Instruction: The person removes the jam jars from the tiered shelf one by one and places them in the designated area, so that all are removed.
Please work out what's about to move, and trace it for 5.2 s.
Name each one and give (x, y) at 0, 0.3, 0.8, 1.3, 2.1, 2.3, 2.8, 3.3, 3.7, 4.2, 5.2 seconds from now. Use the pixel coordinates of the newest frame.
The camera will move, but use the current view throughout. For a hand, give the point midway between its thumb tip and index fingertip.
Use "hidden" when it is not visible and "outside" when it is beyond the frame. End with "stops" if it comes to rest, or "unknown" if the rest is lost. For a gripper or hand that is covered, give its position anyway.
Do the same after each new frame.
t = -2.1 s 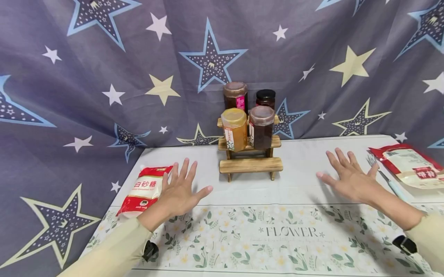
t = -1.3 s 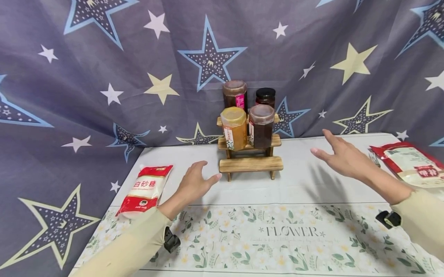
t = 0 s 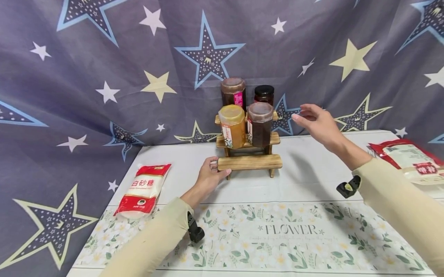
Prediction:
small black-lidded jam jar: (264, 95) (264, 95) (264, 95) (264, 95) (284, 96) (294, 101) (307, 127) (303, 143) (301, 146) (301, 148) (298, 152)
right hand: (291, 111) (286, 104) (268, 89) (257, 89) (276, 89) (287, 94) (300, 120) (296, 136) (295, 139) (295, 142) (299, 107)

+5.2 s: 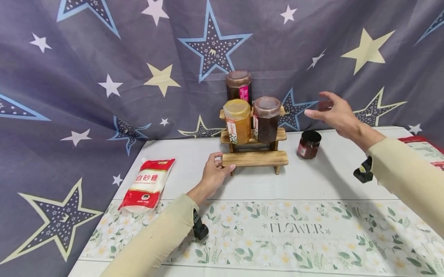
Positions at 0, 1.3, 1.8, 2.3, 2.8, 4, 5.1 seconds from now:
dark jam jar with pink label: (239, 87) (239, 87) (237, 86) (237, 86) (247, 79) (334, 92) (337, 135)
right hand: (307, 102) (239, 74) (231, 78) (231, 81) (240, 68) (331, 81) (332, 125)

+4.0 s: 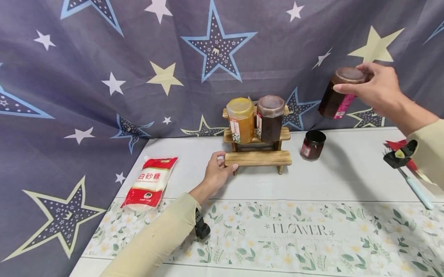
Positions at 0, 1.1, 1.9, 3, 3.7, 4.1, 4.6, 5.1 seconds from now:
dark jam jar with pink label: (341, 93) (343, 138) (341, 141) (345, 137) stops
dark jam jar with white label: (270, 119) (270, 119) (270, 119) (270, 119) (270, 119) (269, 119) (270, 120) (280, 122)
right hand: (338, 82) (338, 127) (339, 127) (305, 100) (275, 106) (264, 110) (263, 110) (272, 113)

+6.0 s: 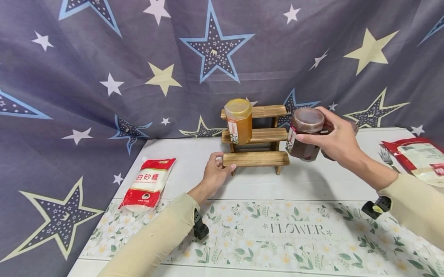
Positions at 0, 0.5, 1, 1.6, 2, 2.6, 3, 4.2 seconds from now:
dark jam jar with white label: (305, 135) (316, 147) (322, 160) (324, 165) stops
right hand: (297, 124) (310, 139) (317, 150) (318, 157) (320, 156) (314, 118) (279, 111) (229, 110)

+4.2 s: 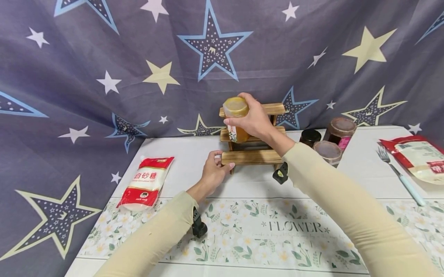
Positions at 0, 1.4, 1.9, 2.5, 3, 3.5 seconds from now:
yellow jam jar: (237, 120) (335, 108) (379, 129) (367, 157) (356, 167) (355, 168)
right hand: (227, 108) (330, 93) (372, 112) (362, 142) (352, 153) (349, 155)

